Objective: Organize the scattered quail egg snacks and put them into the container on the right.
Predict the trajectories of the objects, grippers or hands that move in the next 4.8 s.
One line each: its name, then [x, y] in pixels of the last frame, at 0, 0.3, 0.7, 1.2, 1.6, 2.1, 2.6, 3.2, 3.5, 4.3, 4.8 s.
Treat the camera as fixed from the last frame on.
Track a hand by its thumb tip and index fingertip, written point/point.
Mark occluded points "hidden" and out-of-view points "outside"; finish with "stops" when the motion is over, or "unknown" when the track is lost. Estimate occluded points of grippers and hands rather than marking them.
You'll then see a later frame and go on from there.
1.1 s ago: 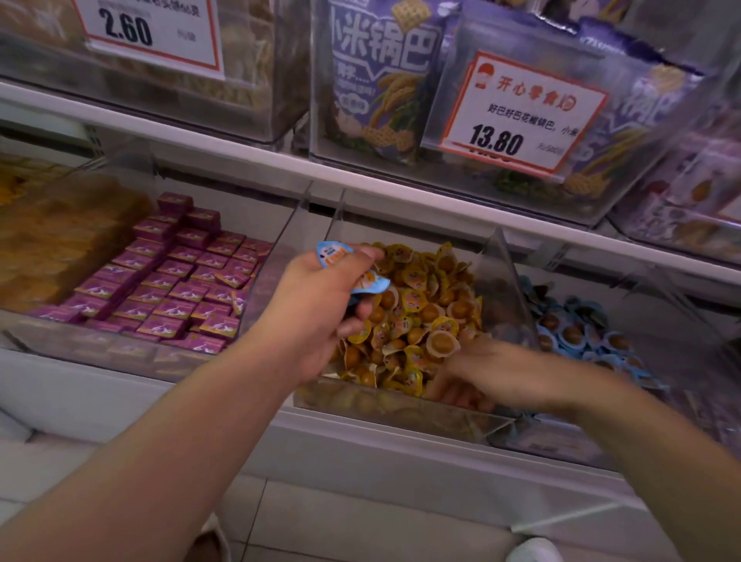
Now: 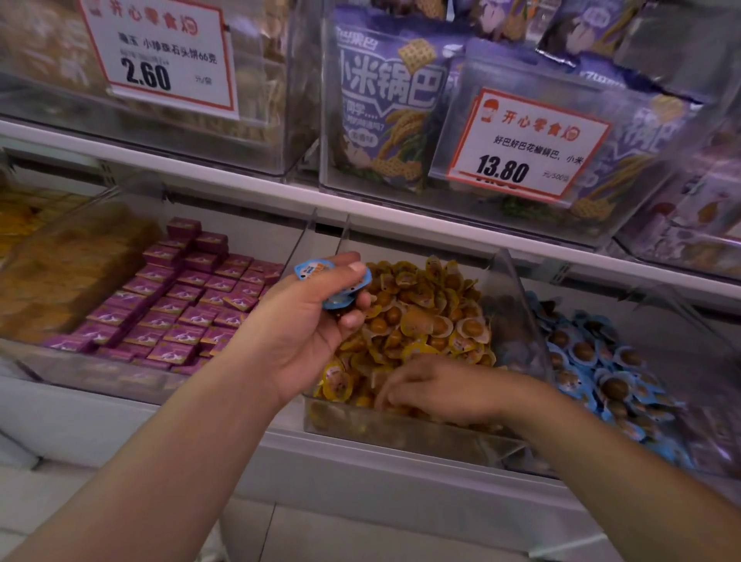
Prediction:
blue quail egg snack packets: [333, 284] [320, 279] [309, 271] [311, 270] [311, 268] [324, 271] [327, 272] [318, 272] [322, 272] [319, 276] [314, 278]
pile of yellow quail egg snack packets: [415, 330] [406, 353] [403, 346] [403, 356] [401, 353] [402, 360] [388, 356] [406, 346] [407, 357] [389, 351] [396, 349]
left hand: [367, 271]/[364, 263] [349, 265]/[348, 261] [340, 255]/[341, 254] [339, 255]/[344, 255] [336, 257]/[344, 257] [353, 263]/[357, 258] [353, 259]/[357, 262] [348, 262]/[353, 260] [353, 264]/[355, 262] [352, 269]/[353, 268] [341, 267]/[347, 270]
right hand: [387, 393]/[381, 410] [389, 310]/[370, 306] [351, 358]/[340, 324] [370, 288]/[361, 271] [359, 346]/[344, 328] [435, 284]/[448, 291] [391, 281]/[375, 291] [442, 316]/[432, 349] [436, 297]/[435, 322] [404, 287]/[378, 299] [458, 255]/[420, 273]

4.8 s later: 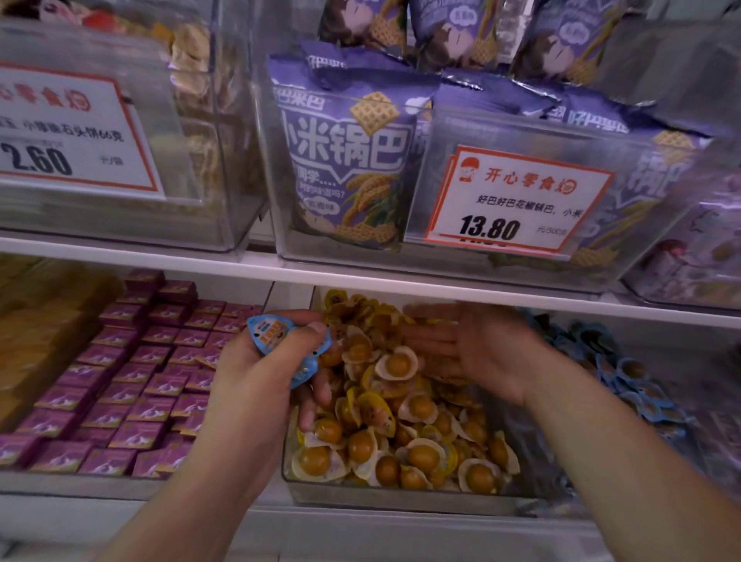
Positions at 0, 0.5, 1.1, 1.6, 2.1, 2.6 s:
blue quail egg snack packets: [287, 346] [290, 345] [291, 345] [293, 342] [310, 343] hidden
pile of yellow quail egg snack packets: [388, 403] [391, 386] [393, 386] [391, 385] [392, 392] [440, 390]
left hand: [316, 329]/[323, 331] [321, 328]/[328, 330] [323, 326]/[330, 331] [323, 326]/[330, 330] [344, 333]/[344, 337] [651, 487]/[630, 349]
right hand: [445, 289]/[406, 311] [390, 447]/[363, 482] [430, 293]/[415, 323] [417, 429]/[379, 378] [355, 375]/[350, 329] [596, 403]/[561, 382]

